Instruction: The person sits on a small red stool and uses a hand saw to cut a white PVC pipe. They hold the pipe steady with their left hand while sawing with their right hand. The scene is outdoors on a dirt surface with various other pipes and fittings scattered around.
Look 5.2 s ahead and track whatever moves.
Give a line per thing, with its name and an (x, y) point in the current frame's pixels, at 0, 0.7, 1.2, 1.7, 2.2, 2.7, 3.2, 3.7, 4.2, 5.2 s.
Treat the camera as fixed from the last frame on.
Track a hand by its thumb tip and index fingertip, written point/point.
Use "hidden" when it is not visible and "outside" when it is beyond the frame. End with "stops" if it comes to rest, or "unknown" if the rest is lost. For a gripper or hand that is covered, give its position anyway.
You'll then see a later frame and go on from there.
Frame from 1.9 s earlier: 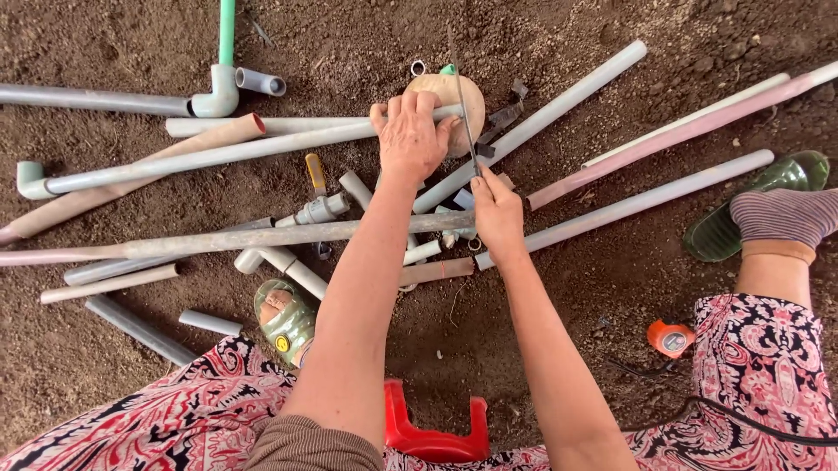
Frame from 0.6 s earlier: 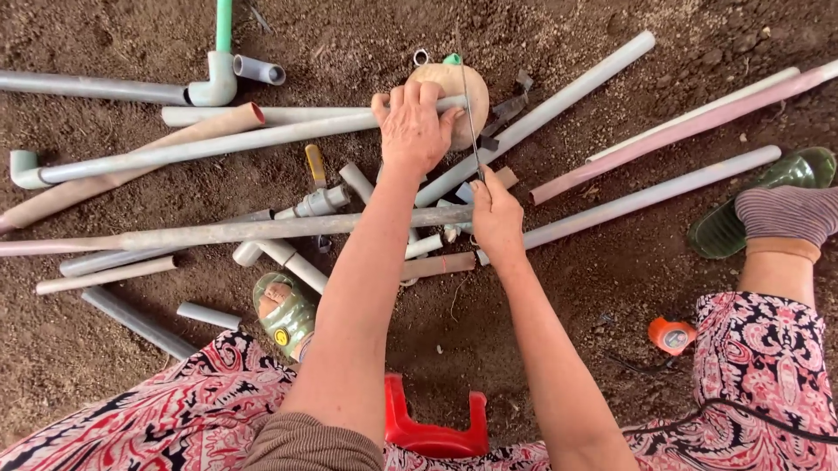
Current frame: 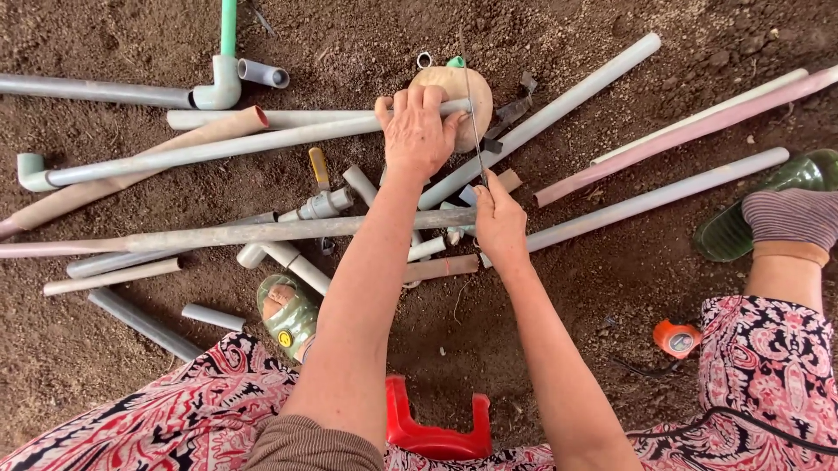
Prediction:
right hand: (482, 187)/(487, 170) (479, 194)/(483, 175) (479, 194)/(483, 173) (478, 189)/(482, 169) (484, 185)/(486, 164) (481, 176)/(485, 160) (478, 181)/(484, 164) (480, 188)/(485, 172) (480, 191)/(485, 175) (480, 200)/(487, 187)

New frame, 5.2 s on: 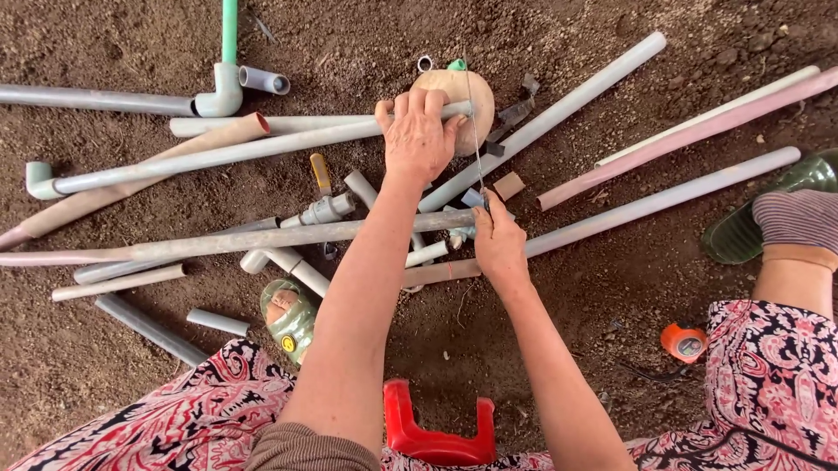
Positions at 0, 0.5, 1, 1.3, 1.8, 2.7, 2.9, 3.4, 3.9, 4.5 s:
left hand: (459, 119)/(440, 109) (459, 115)/(443, 108) (459, 119)/(439, 108) (461, 121)/(441, 112) (459, 120)/(442, 109) (463, 117)/(440, 108) (462, 106)/(439, 101) (456, 104)/(437, 107) stops
right hand: (482, 204)/(489, 191) (482, 209)/(483, 190) (480, 184)/(488, 170) (482, 192)/(490, 177) (483, 179)/(490, 167) (489, 204)/(488, 190) (488, 196)/(487, 180) (486, 188)/(485, 171) (484, 185)/(483, 169) (480, 190)/(482, 176)

